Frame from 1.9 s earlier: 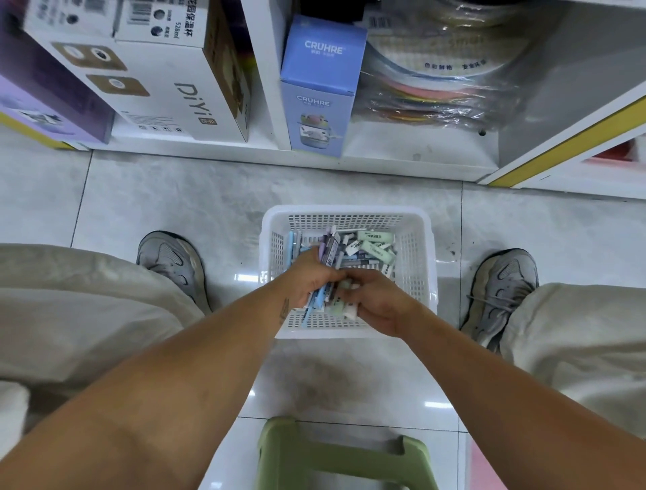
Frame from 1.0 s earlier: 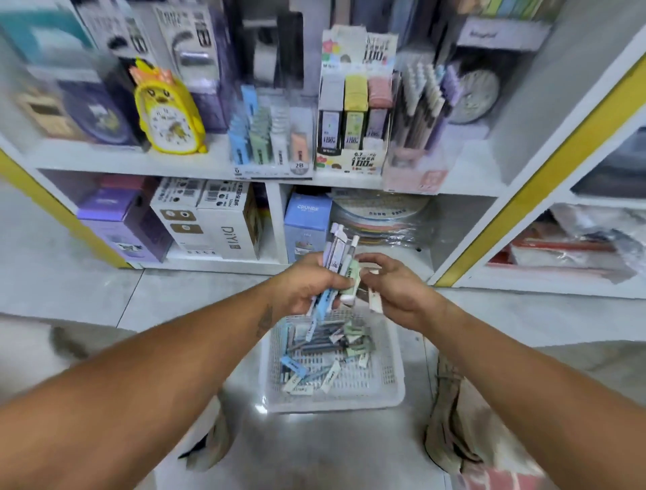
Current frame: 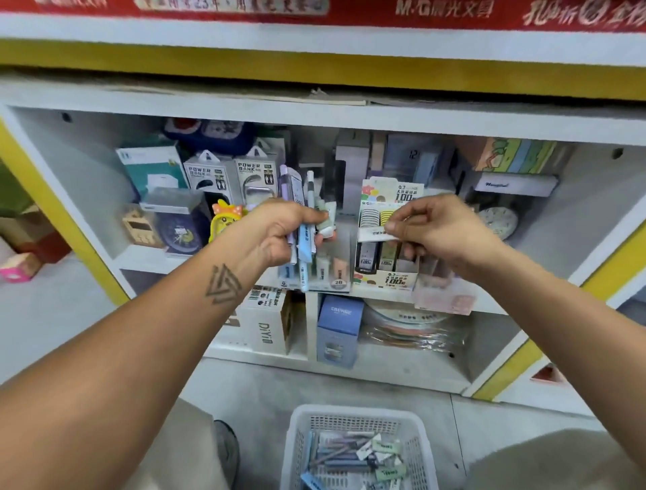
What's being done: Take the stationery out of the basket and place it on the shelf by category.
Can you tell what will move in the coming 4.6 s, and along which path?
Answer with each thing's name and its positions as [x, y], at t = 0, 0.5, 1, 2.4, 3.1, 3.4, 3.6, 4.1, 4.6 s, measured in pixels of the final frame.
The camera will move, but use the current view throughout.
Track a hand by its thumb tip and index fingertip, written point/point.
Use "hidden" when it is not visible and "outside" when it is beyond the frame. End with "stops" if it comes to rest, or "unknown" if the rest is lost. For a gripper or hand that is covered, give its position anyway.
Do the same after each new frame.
bunch of pastel pens and erasers: [301, 227] [271, 221] [262, 218] [268, 224] [280, 221] [271, 217] [268, 217] [261, 222] [268, 222]
white eraser: [378, 233] [332, 216] [330, 211] [327, 232] hidden hidden hidden hidden hidden
white eraser: [326, 226] [293, 222] [285, 221] [291, 223] [327, 189] [332, 202] [334, 207] [322, 220] [322, 228]
green eraser: [329, 213] [295, 208] [280, 207] [288, 211] [299, 211] [289, 204] [286, 205] [280, 205] [289, 207]
pencil lead refill case: [296, 192] hidden hidden hidden [276, 190] hidden hidden hidden hidden
purple pen: [288, 207] [255, 199] [247, 196] [256, 201] [267, 200] [256, 196] [253, 196] [246, 197] [254, 196]
left hand: [326, 220]/[325, 219] [293, 215]/[287, 213] [283, 215]/[278, 211] [291, 222]/[291, 218] [300, 221]/[304, 222] [290, 215]/[293, 216] [286, 215]/[290, 214] [282, 217]/[287, 214] [289, 218]/[294, 218]
right hand: [386, 229]/[384, 227] [351, 206]/[347, 203] [343, 200]/[333, 197] [341, 228]/[327, 227] [331, 190]/[327, 194] [340, 195]/[335, 191] [336, 202]/[336, 192] [341, 218]/[327, 218] [322, 218]/[324, 218]

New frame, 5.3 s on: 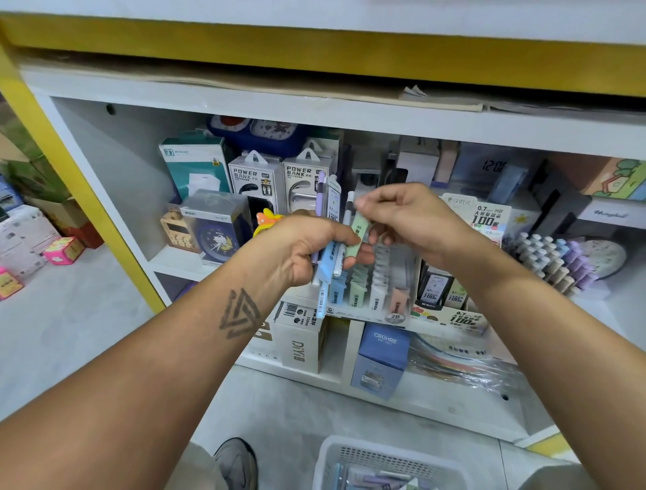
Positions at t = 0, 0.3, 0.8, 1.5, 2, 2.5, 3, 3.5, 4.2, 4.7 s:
bunch of pastel pens and erasers: [329, 242] [315, 246] [309, 241] [316, 245] [366, 249] [469, 274] [499, 283] [512, 278] [542, 301] [489, 280]
green eraser: [357, 233] [369, 228] [366, 233] [364, 251] hidden hidden hidden hidden hidden hidden
grey pen: hidden hidden [321, 220] [331, 231] [396, 238] [571, 275] [561, 296] [548, 289] hidden hidden
grey pen: hidden hidden hidden hidden hidden hidden hidden hidden [581, 270] [581, 283]
light blue pen: hidden hidden hidden [315, 284] [358, 295] [451, 317] [483, 331] [492, 331] [507, 356] [475, 324]
pencil lead refill case: [332, 202] [329, 203] [324, 205] [318, 207] [375, 212] [493, 248] [517, 256] [534, 258] [574, 279] [514, 255]
blue eraser: hidden hidden hidden [316, 261] [365, 268] [465, 290] [494, 304] [503, 306] [517, 322] [477, 292]
purple pen: [319, 214] [301, 219] [293, 211] [304, 217] [359, 224] [463, 251] [491, 260] [503, 258] [539, 279] [483, 255]
left hand: [358, 246]/[366, 244] [341, 241]/[343, 240] [333, 237]/[336, 239] [346, 244]/[347, 246] [405, 246]/[403, 254] [501, 277]/[499, 273] [540, 286]/[533, 281] [548, 288]/[549, 281] [583, 313]/[603, 314] [524, 278]/[531, 282]
right hand: [360, 207]/[357, 212] [382, 208]/[381, 206] [375, 219]/[371, 218] [373, 244]/[362, 242] [421, 198]/[413, 196] [613, 210]/[615, 210] [571, 264]/[569, 259] [549, 270]/[555, 262] outside/[636, 231] [628, 233]/[628, 232]

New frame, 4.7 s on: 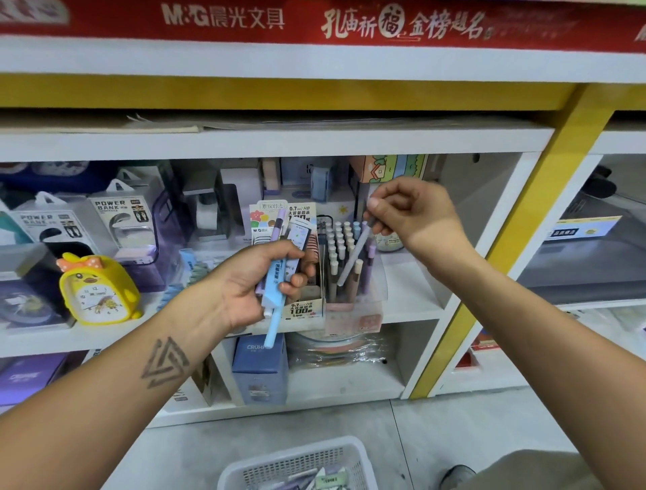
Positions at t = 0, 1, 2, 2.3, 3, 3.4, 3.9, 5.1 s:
bunch of pastel pens and erasers: [282, 271] [283, 271] [295, 258] [284, 257] [297, 261] [300, 261] [303, 266] [210, 264]
grey pen: [354, 255] [337, 269] hidden hidden hidden hidden hidden hidden
light blue pen: [277, 313] [277, 316] [293, 295] [344, 270] [367, 254] [360, 257] hidden hidden
pencil lead refill case: [296, 245] [297, 244] [305, 229] [293, 231] [306, 236] [311, 236] [315, 239] [297, 253]
blue eraser: [274, 284] [276, 289] [296, 268] [287, 270] [296, 276] [298, 277] [301, 282] [209, 265]
purple pen: [272, 251] [273, 251] [287, 240] [274, 242] [288, 246] [290, 249] [294, 251] hidden
left hand: [307, 262]/[316, 264] [308, 263]/[312, 260] [316, 240]/[332, 242] [307, 242]/[323, 243] [317, 248]/[323, 247] [320, 250]/[326, 246] [323, 252]/[330, 248] [211, 246]/[216, 243]
right hand: [371, 208]/[371, 208] [338, 254]/[337, 251] [326, 243]/[323, 236] [349, 218]/[346, 213] [368, 233]/[367, 227] [362, 244]/[365, 244] [363, 231]/[354, 230] [299, 222]/[293, 220]

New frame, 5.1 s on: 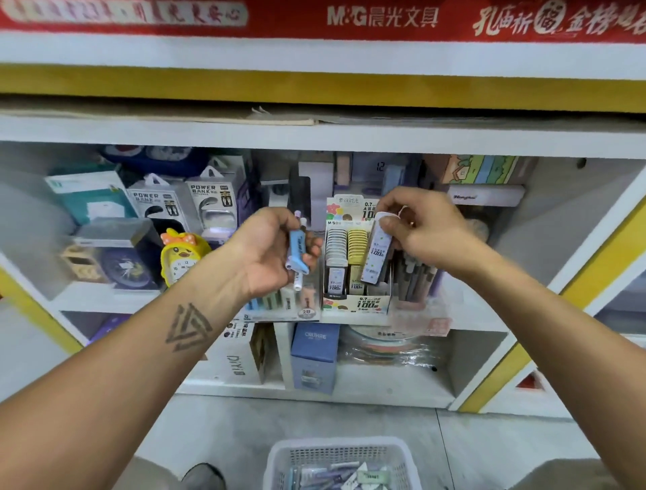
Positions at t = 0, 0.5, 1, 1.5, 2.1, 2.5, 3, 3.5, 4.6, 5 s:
bunch of pastel pens and erasers: [298, 251] [306, 247] [323, 243] [260, 237] [198, 257] [179, 269] [242, 256] hidden hidden hidden
pencil lead refill case: [378, 249] [337, 272] hidden hidden hidden hidden hidden hidden hidden hidden
blue eraser: [297, 252] [312, 250] [337, 248] [326, 227] [252, 244] [250, 261] hidden hidden hidden hidden
white pen: [299, 265] [306, 253] [322, 250] [265, 243] [201, 262] [182, 273] [246, 264] [414, 258] [424, 267] hidden
purple pen: hidden [296, 239] [311, 235] [254, 230] [194, 248] [176, 260] [243, 247] [341, 244] [403, 250] [459, 255]
left hand: [301, 234]/[305, 232] [317, 239]/[326, 239] [336, 238]/[337, 229] [270, 227]/[273, 224] [212, 246]/[218, 244] [198, 250]/[202, 250] [264, 247]/[272, 244] [359, 234]/[371, 241] [410, 250]/[412, 243] [422, 234]/[429, 231]
right hand: [382, 218]/[377, 216] [337, 258]/[337, 254] [348, 233]/[354, 228] [344, 217]/[335, 210] [261, 242]/[255, 239] [254, 255]/[246, 256] [266, 215]/[261, 219] [425, 204]/[427, 200] [432, 240]/[422, 235] [475, 214]/[481, 207]

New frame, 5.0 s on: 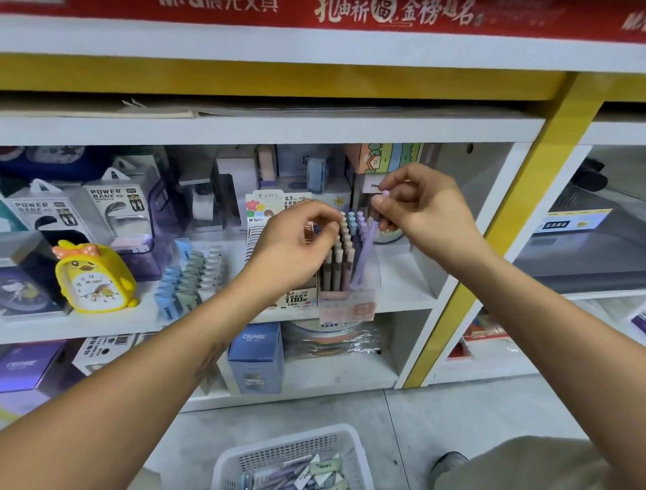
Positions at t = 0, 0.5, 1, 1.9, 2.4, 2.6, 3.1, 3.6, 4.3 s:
purple pen: [368, 240] [364, 255] [365, 257] hidden hidden hidden hidden hidden hidden
bunch of pastel pens and erasers: [298, 473] [298, 473] [298, 473] [298, 473] outside outside outside outside outside
left hand: [331, 224]/[339, 220] [343, 263]/[355, 232] [338, 263]/[353, 231] outside outside/[279, 467] outside/[287, 483] outside outside outside
right hand: [378, 200]/[383, 193] [363, 246]/[372, 244] [381, 234]/[365, 224] outside/[334, 472] outside/[319, 448] outside/[317, 452] outside/[323, 475] outside outside

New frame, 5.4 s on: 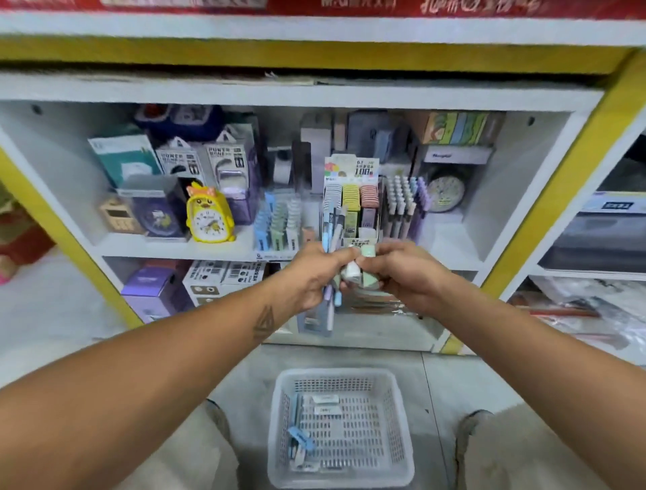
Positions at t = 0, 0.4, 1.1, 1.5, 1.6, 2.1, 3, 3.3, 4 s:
bunch of pastel pens and erasers: [332, 265] [289, 197] [234, 190] [224, 193] [226, 194] [231, 198] [243, 189] [244, 191] [238, 187]
green eraser: [368, 263] [330, 190] [279, 184] [280, 187] [281, 193] [278, 199] hidden hidden hidden
white eraser: [351, 271] [309, 200] [251, 191] [243, 191] [245, 193] [250, 198] [287, 182] [304, 178] [295, 177]
left hand: [359, 252]/[349, 256] [315, 187]/[308, 192] [251, 177]/[249, 186] [243, 178]/[238, 185] [245, 180]/[240, 188] [251, 183]/[245, 190] [265, 176]/[264, 182] [268, 179]/[266, 184] [261, 177]/[258, 181]
right hand: [359, 268]/[356, 265] [329, 197]/[329, 195] [287, 176]/[285, 174] [289, 181]/[277, 177] [293, 187]/[278, 183] [284, 195]/[277, 193] [279, 185]/[284, 168] [298, 177]/[296, 167] [302, 171]/[297, 159]

